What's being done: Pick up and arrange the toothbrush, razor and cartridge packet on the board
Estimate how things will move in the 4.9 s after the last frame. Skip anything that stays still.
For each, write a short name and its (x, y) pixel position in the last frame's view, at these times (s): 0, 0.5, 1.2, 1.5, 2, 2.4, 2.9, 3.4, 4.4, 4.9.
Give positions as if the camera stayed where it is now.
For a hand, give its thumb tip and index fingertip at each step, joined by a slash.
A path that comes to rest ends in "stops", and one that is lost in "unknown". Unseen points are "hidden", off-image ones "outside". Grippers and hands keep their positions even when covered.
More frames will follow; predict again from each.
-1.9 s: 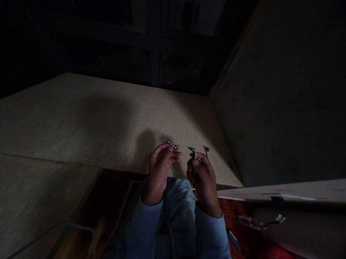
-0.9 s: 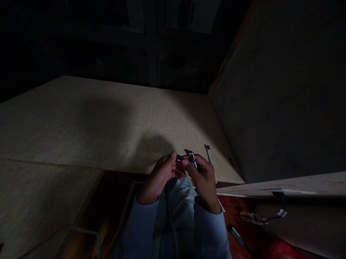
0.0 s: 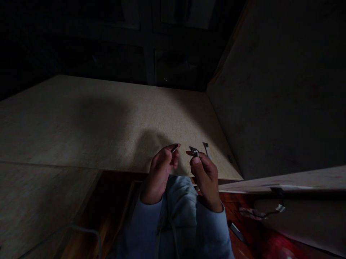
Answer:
razor handle: (197, 156) (192, 162) (194, 163) stops
razor cartridge with green strip: (175, 148) (181, 153) (183, 151) (183, 151) (182, 154) stops
left hand: (169, 150)/(178, 146) (175, 158)/(180, 147) (179, 156)/(184, 147) (179, 156)/(185, 147) (180, 162)/(186, 149) (176, 161)/(184, 151) (176, 160)/(188, 148) (175, 160)/(186, 150) (177, 161)/(186, 152) (175, 161)/(183, 152)
right hand: (194, 158)/(186, 153) (187, 165)/(182, 165) (186, 163)/(181, 158) (187, 164)/(181, 159) (187, 165)/(180, 159) (186, 166)/(180, 158) (185, 166)/(180, 158) (186, 166)/(180, 158) (185, 165)/(179, 160) (186, 165)/(179, 161)

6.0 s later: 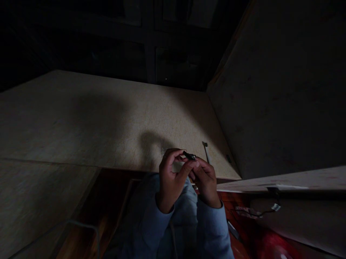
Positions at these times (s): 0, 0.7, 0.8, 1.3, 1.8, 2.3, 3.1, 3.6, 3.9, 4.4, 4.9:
razor handle: (195, 162) (193, 164) (192, 163) (188, 164) (189, 165) (194, 166) (223, 159) (216, 155) (216, 155) (214, 155) (216, 158)
razor cartridge with green strip: (189, 155) (192, 153) (191, 152) (187, 154) (187, 155) (185, 154) (216, 151) (213, 148) stops
clear plastic cartridge packet: hidden hidden hidden hidden hidden hidden (165, 151) (165, 151) (166, 151) (166, 152) (173, 152)
left hand: (191, 159)/(185, 153) (186, 157)/(190, 150) (185, 157)/(188, 149) (178, 155)/(185, 152) (179, 155)/(184, 152) (176, 153)/(181, 153) (168, 155)/(165, 143) (169, 154)/(166, 146) (169, 154)/(166, 146) (169, 155)/(167, 147) (178, 156)/(174, 144)
right hand: (193, 162)/(185, 167) (195, 157)/(191, 173) (194, 157)/(191, 173) (190, 158)/(181, 166) (191, 159)/(180, 166) (196, 164)/(189, 158) (223, 160)/(220, 158) (218, 155)/(215, 155) (216, 155)/(215, 156) (218, 155)/(217, 157) (201, 165)/(199, 162)

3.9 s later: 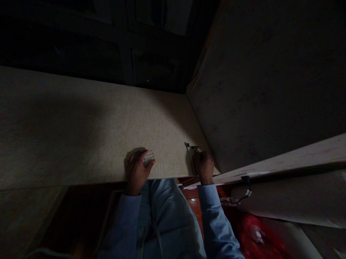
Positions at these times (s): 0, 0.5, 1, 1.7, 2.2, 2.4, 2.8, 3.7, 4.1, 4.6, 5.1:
clear plastic cartridge packet: (149, 157) (149, 157) (156, 157) (165, 158) (205, 156) (204, 154) (204, 154) hidden hidden hidden hidden
left hand: (152, 160)/(149, 152) (152, 160)/(150, 152) (161, 161)/(156, 149) (164, 164)/(162, 148) (157, 160)/(157, 155) (157, 161)/(158, 156) (157, 161)/(158, 157) (153, 160)/(156, 159) stops
right hand: (198, 154)/(197, 156) (200, 155)/(199, 156) (183, 166)/(181, 164) (163, 159)/(167, 151) (204, 149)/(206, 152) (201, 150)/(203, 153) (205, 149)/(206, 151) (161, 163)/(158, 165) stops

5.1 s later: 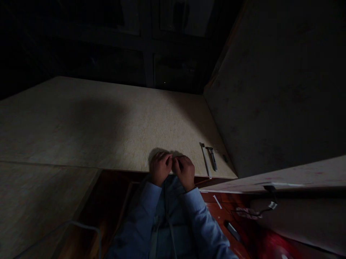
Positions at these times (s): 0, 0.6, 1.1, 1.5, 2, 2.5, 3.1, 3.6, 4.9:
razor cartridge with green strip: (225, 158) (225, 158) (225, 158) (225, 158) (225, 158) (225, 158) (224, 158) (224, 158) (219, 148)
left hand: (170, 157)/(173, 156) (166, 157)/(171, 157) (160, 163)/(161, 167) (164, 164)/(167, 168) stops
right hand: (175, 159)/(173, 160) (176, 159)/(172, 160) (186, 164)/(182, 168) (179, 166)/(174, 168) (179, 166)/(173, 167) (187, 168)/(181, 172) (227, 162)/(225, 157) (226, 159)/(222, 159) (223, 152)/(217, 152)

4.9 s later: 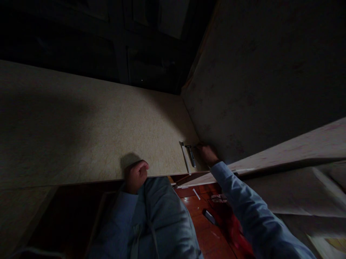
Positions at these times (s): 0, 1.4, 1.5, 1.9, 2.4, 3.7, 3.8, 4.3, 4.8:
razor cartridge with green strip: (197, 146) (196, 147) (196, 147) hidden hidden hidden hidden (139, 155) (140, 157)
left hand: (143, 167)/(147, 171) (143, 167)/(148, 171) (143, 167)/(148, 171) (143, 167)/(148, 171) (142, 167)/(147, 171) (136, 166)/(140, 170) (136, 166)/(141, 170) (138, 161)/(136, 151) (140, 161)/(140, 147)
right hand: (200, 149)/(195, 149) (200, 150)/(194, 149) (200, 150)/(194, 148) (200, 152)/(198, 146) (194, 149)/(195, 149) (141, 157)/(147, 152) (140, 158)/(147, 152) (162, 159)/(161, 157) (186, 155)/(188, 157)

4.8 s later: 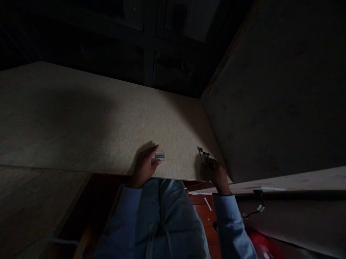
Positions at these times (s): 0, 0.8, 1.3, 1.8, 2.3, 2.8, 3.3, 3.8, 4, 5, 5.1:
razor handle: (209, 161) (174, 158) (175, 157) (172, 157) (167, 154) stops
razor cartridge with green strip: (207, 153) (174, 150) (175, 149) (172, 148) (167, 146) stops
white toothbrush: (204, 160) (170, 159) (168, 159) (141, 154) (152, 152) (150, 153) (151, 148) stops
left hand: (159, 160)/(160, 147) (170, 173)/(171, 166) (163, 172)/(168, 164) (138, 162)/(139, 159) (156, 161)/(157, 158) (149, 159)/(151, 158) (160, 163)/(159, 149) (158, 160)/(160, 150) (160, 160)/(159, 149) (146, 149)/(148, 150) (147, 150)/(148, 151)
right hand: (204, 161)/(205, 163) (172, 161)/(171, 162) (174, 161)/(174, 156) (172, 160)/(172, 155) (166, 158)/(167, 153) (168, 159)/(168, 153) (170, 158)/(168, 154) (170, 159)/(167, 156) stops

